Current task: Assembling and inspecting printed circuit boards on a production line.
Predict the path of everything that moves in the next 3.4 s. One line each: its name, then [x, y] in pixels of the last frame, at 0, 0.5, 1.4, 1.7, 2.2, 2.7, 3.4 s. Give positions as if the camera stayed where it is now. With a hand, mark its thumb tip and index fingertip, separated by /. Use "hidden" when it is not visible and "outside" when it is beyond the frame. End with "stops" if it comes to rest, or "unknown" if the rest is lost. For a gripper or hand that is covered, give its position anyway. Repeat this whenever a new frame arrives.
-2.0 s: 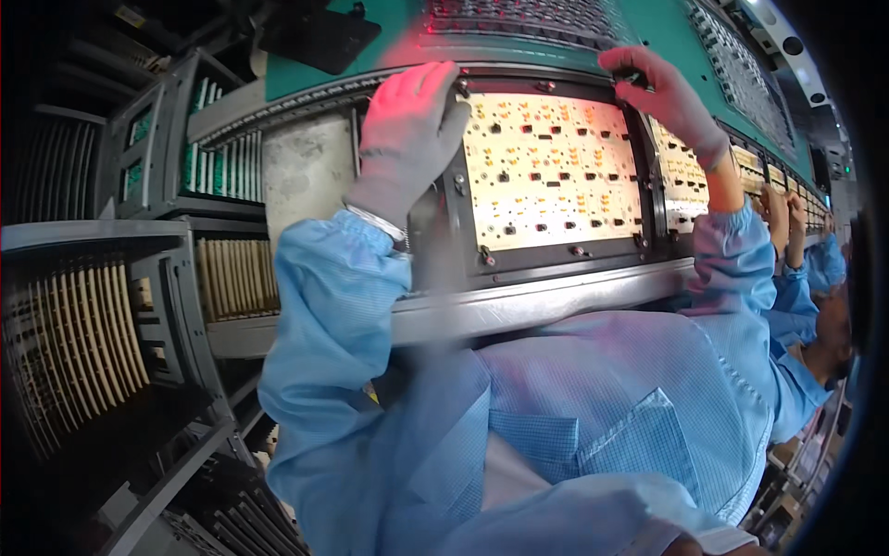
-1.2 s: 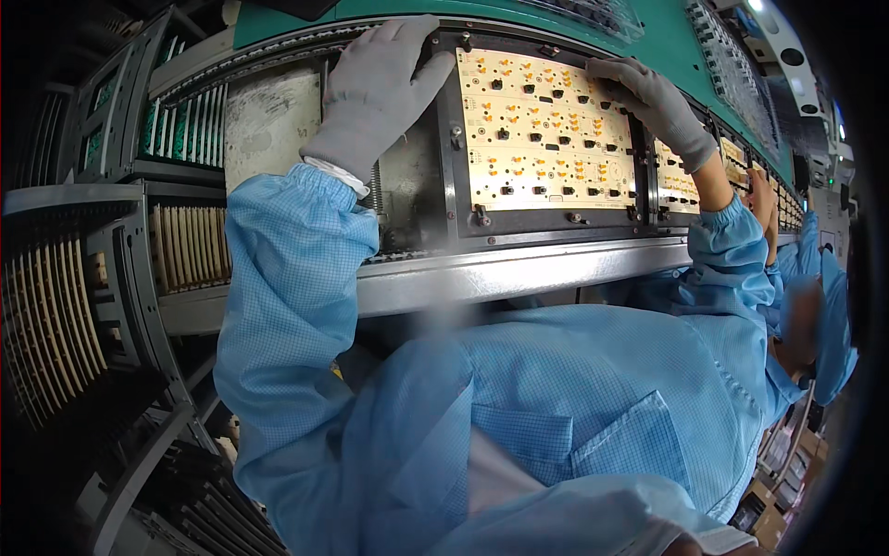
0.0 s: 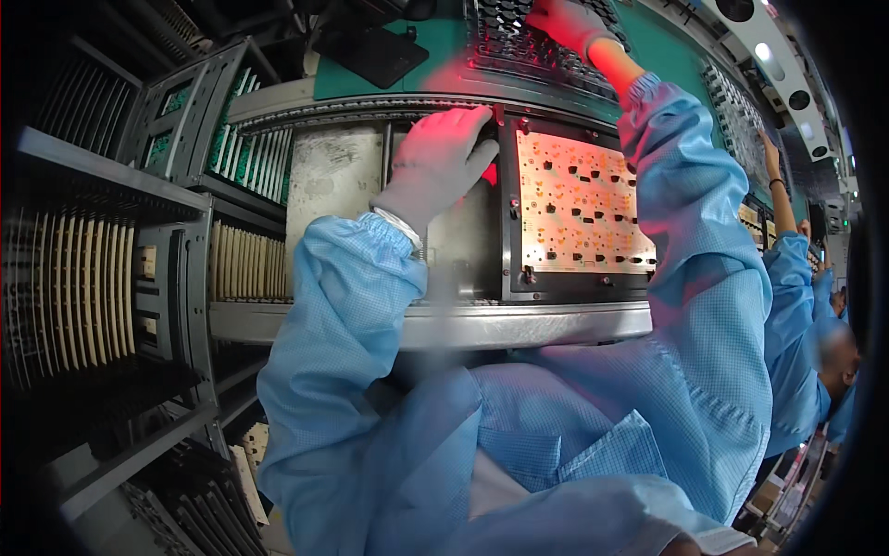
small round black component: hidden [606, 49] [649, 191] [643, 188] hidden hidden hidden
dark perforated board carrier: hidden hidden hidden hidden hidden [146, 513] outside
left hand: [493, 150]/[484, 113] [490, 156]/[483, 120] [483, 151]/[474, 118] [480, 152]/[473, 119] [456, 134]/[448, 111] [164, 526]/[148, 527] outside
right hand: [530, 19]/[539, 19] [593, 64]/[581, 51] [652, 208]/[635, 172] [649, 205]/[632, 167] [635, 163]/[624, 133] [310, 382]/[274, 374] [162, 459]/[162, 430]

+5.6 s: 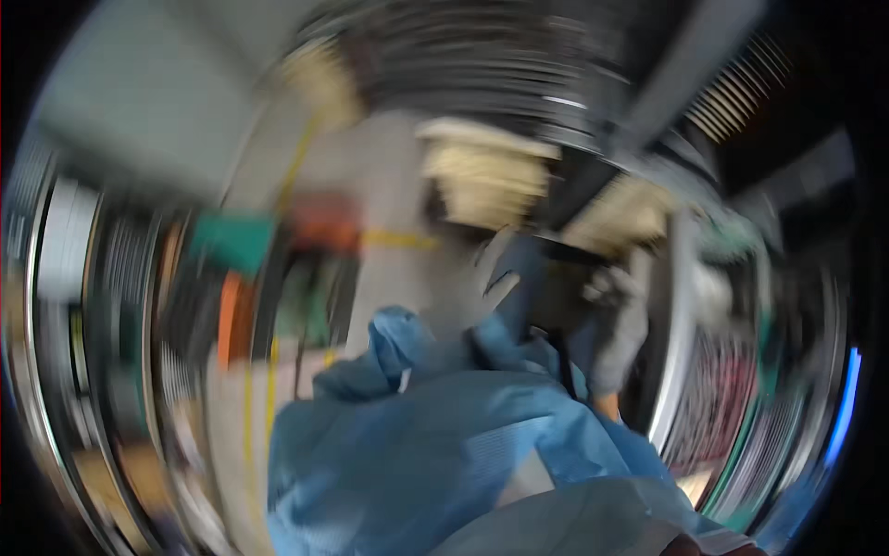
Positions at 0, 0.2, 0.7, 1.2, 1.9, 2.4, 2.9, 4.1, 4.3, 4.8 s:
stack of dark board carriers: hidden [174, 322] [195, 310] [203, 288] [208, 294] [194, 287] [294, 112] [498, 46] stops
left hand: [505, 274]/[493, 232] [322, 288]/[305, 267] [181, 352]/[193, 344] [188, 320]/[205, 305] [198, 335]/[217, 319] [162, 333]/[177, 319] [177, 194]/[197, 173] [573, 165]/[607, 158] [636, 190]/[641, 170] [697, 185]/[685, 179]
right hand: [640, 299]/[628, 281] [531, 268]/[512, 259] [488, 247]/[480, 248] [453, 212]/[449, 211] [224, 228]/[237, 225] [219, 247]/[211, 243] [433, 70]/[403, 49] [738, 283]/[749, 267] [727, 308]/[750, 307] [691, 320]/[722, 324]

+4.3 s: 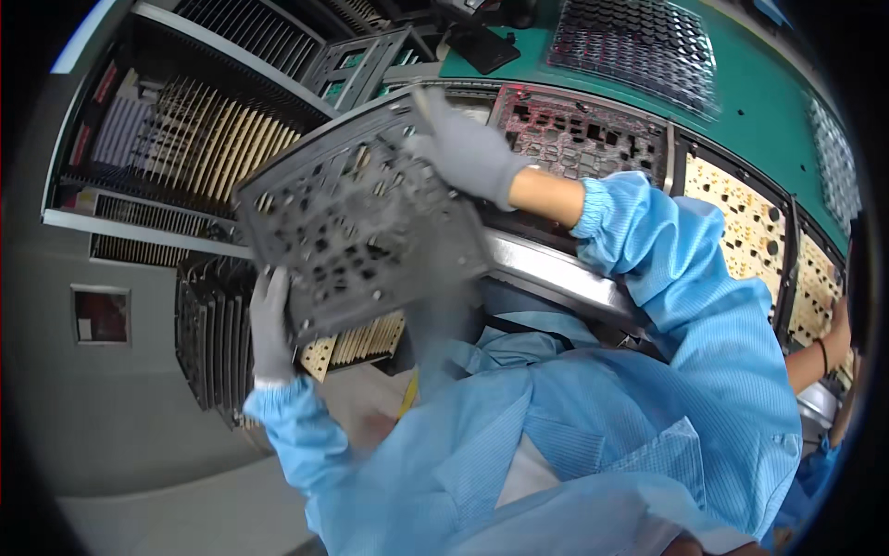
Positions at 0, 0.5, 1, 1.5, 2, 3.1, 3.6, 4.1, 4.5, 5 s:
dark perforated board carrier: [361, 222] [395, 162] [419, 156] [444, 142] stops
cream printed circuit board: hidden hidden hidden hidden hidden hidden [168, 84] [477, 123] [601, 106] [555, 120]
left hand: [283, 286]/[279, 265] [323, 155]/[330, 157] [356, 136]/[366, 142] [379, 131]/[365, 127] outside unknown
right hand: [405, 149]/[418, 95] [448, 178]/[464, 119] [454, 182]/[470, 127] [461, 180]/[460, 116] [476, 239]/[484, 172] [434, 231]/[426, 199] [445, 232]/[439, 205] [463, 192]/[441, 159] [587, 159]/[564, 142] [581, 106]/[570, 100]

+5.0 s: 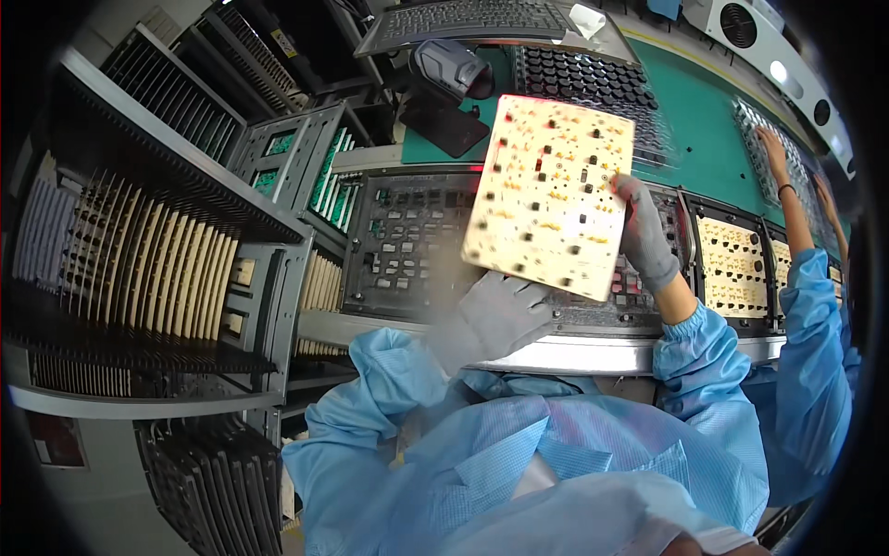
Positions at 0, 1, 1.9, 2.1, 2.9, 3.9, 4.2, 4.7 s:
cream printed circuit board: [550, 195] [600, 274] [633, 255] [632, 257] [625, 251] stops
small round black component: hidden hidden hidden hidden hidden hidden [627, 112] [693, 225]
left hand: [544, 327]/[542, 311] [571, 315]/[575, 310] [581, 316]/[594, 278] [547, 320]/[555, 303] [576, 261]/[575, 251] [580, 290]/[577, 278] [573, 294]/[577, 277] [579, 303]/[586, 279]
right hand: [612, 189]/[594, 180] [670, 235]/[666, 212] [677, 290]/[678, 257] [678, 269]/[680, 234] [699, 239]/[701, 223] [577, 92]/[579, 85] [620, 128]/[618, 123] [692, 232]/[684, 214]

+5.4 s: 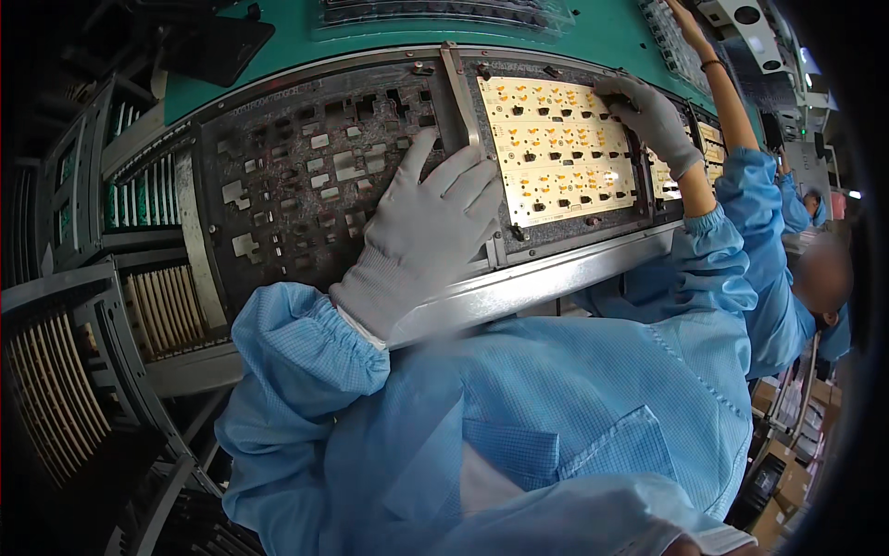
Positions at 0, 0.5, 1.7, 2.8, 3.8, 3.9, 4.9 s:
dark perforated board carrier: [331, 181] [331, 181] [331, 181] [309, 210] [347, 196] stops
left hand: [481, 220]/[491, 184] [467, 222]/[483, 187] [461, 234]/[478, 196] unknown
right hand: [615, 107]/[601, 87] [619, 104]/[594, 66] [612, 104]/[580, 72] [357, 257]/[338, 241] [304, 342]/[260, 336] [241, 376]/[184, 328] [421, 43]/[370, 38]

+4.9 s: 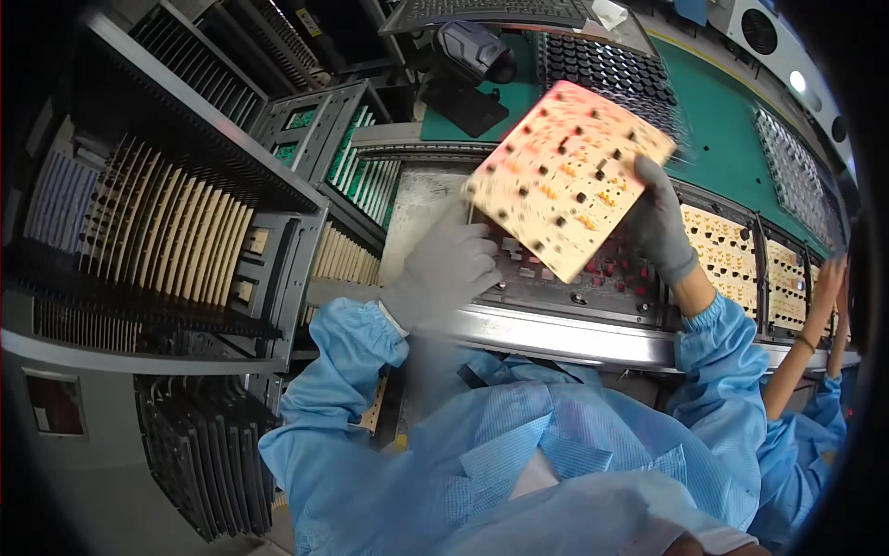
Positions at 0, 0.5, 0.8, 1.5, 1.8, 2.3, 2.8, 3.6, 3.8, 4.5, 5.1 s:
dark perforated board carrier: [569, 278] [569, 278] [569, 278] [569, 278] [569, 278] [556, 234] [558, 236] [570, 236] [570, 236] [576, 243] [582, 242]
cream printed circuit board: [569, 178] [562, 176] [571, 251] [542, 246] [549, 228] [556, 232] [559, 234] [568, 233] [573, 236] [580, 241] [584, 241]
left hand: [488, 268]/[494, 253] [454, 260]/[453, 253] [478, 245]/[522, 249] [498, 287]/[520, 277] [508, 269]/[539, 277] [475, 282]/[476, 267] [470, 275]/[479, 267] [493, 287]/[493, 275] [498, 276]/[505, 264] [562, 237]/[565, 207] [540, 196]/[536, 174]
right hand: [644, 166]/[610, 150] [618, 142]/[602, 120] [595, 196]/[569, 167] [592, 316]/[593, 260] [584, 291]/[593, 231] [630, 192]/[638, 179] [623, 266]/[652, 267] [584, 286]/[577, 235] [597, 294]/[591, 241] [658, 294]/[662, 263] [542, 85]/[545, 78]

